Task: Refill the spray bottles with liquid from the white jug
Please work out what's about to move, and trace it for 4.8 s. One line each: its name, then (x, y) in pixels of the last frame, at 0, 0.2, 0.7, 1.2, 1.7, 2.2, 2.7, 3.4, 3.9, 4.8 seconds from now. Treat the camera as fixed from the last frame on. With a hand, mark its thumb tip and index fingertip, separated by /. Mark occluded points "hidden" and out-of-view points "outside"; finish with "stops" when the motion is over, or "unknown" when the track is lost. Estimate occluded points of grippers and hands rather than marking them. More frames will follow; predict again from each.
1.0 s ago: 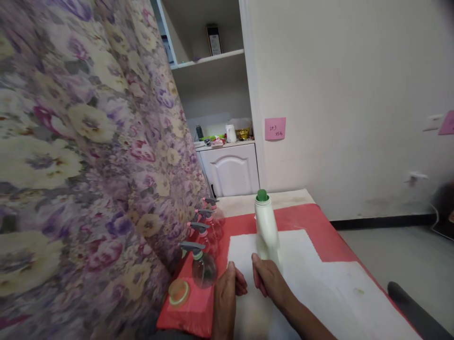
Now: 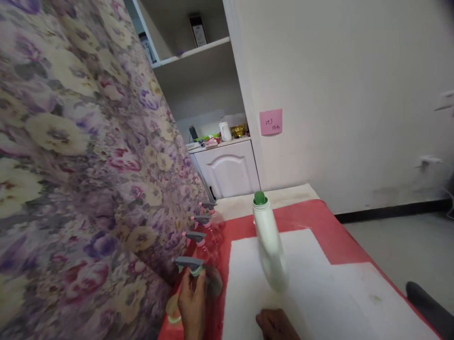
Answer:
green translucent spray bottle: (210, 281) (236, 304) (286, 318) (288, 316) (289, 317) (290, 319) (288, 313) (290, 317) (285, 317) (285, 318)
grey and green spray head with tube: (191, 263) (212, 270) (266, 285) (273, 282) (276, 286) (276, 289) (275, 283) (276, 285) (238, 273) (240, 274)
left hand: (202, 271)/(197, 266) (226, 286)/(221, 278) (276, 309)/(270, 284) (281, 301)/(278, 283) (281, 301)/(275, 288) (284, 303)/(273, 285) (285, 296)/(272, 280) (285, 297)/(275, 290) (250, 278)/(243, 265) (232, 289)/(239, 280)
right hand: (253, 313)/(269, 338) (258, 317)/(263, 316) outside/(276, 286) outside/(278, 287) outside/(279, 288) outside/(279, 290) outside/(279, 284) outside/(280, 290) stops

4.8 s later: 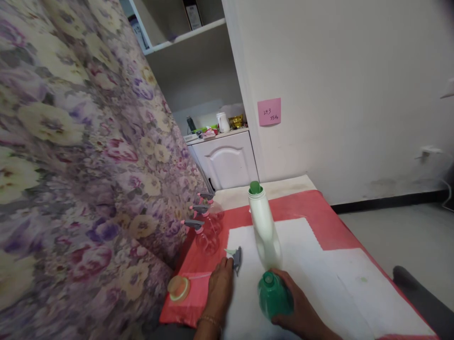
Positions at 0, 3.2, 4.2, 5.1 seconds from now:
green translucent spray bottle: (275, 297) (261, 280) (266, 267) (268, 264)
white jug with green spout: (265, 228) (306, 224) stops
left hand: (228, 272)/(234, 265) (268, 288)/(252, 259) (269, 278)/(254, 252) (267, 280)/(256, 250)
right hand: (276, 322)/(272, 273) (308, 233)/(313, 236) (304, 234)/(312, 243) (304, 234)/(315, 251)

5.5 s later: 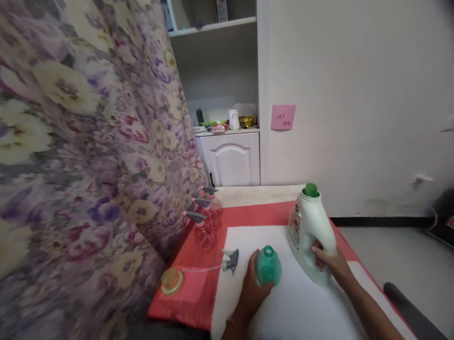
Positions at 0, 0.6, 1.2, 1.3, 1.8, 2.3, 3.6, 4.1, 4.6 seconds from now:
white jug with green spout: (311, 234) (313, 235) (314, 236) (314, 235) (314, 236) (313, 236) (312, 236) (311, 235) (323, 224)
left hand: (268, 286)/(258, 251) (271, 289)/(259, 252) (228, 318)/(231, 330) (219, 326)/outside outside (153, 326)/(154, 319) (155, 320)/(159, 318) outside/(132, 338) unknown
right hand: (310, 246)/(316, 255) (313, 249)/(317, 254) (312, 251)/(318, 257) (312, 251)/(318, 256) (313, 251)/(318, 257) (313, 251)/(319, 257) (311, 251)/(317, 257) (315, 244)/(322, 259) (330, 224)/(341, 235)

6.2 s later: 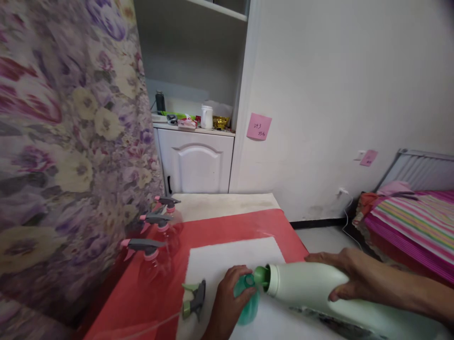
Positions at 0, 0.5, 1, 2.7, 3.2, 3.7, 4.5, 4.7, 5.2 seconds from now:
white jug with green spout: hidden hidden (336, 295) (325, 285) (324, 285) (324, 283) stops
left hand: (250, 290)/(252, 276) (245, 314)/(245, 273) (243, 317)/(243, 276) (237, 313)/(238, 273) stops

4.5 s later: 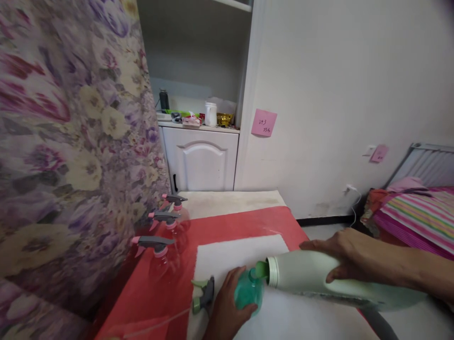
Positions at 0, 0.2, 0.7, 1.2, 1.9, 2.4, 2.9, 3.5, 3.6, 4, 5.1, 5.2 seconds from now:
white jug with green spout: (336, 278) (336, 279) (337, 279) (336, 279) (338, 281) (337, 280) (338, 280) (338, 280) (338, 281) (340, 281) (343, 284) (343, 285)

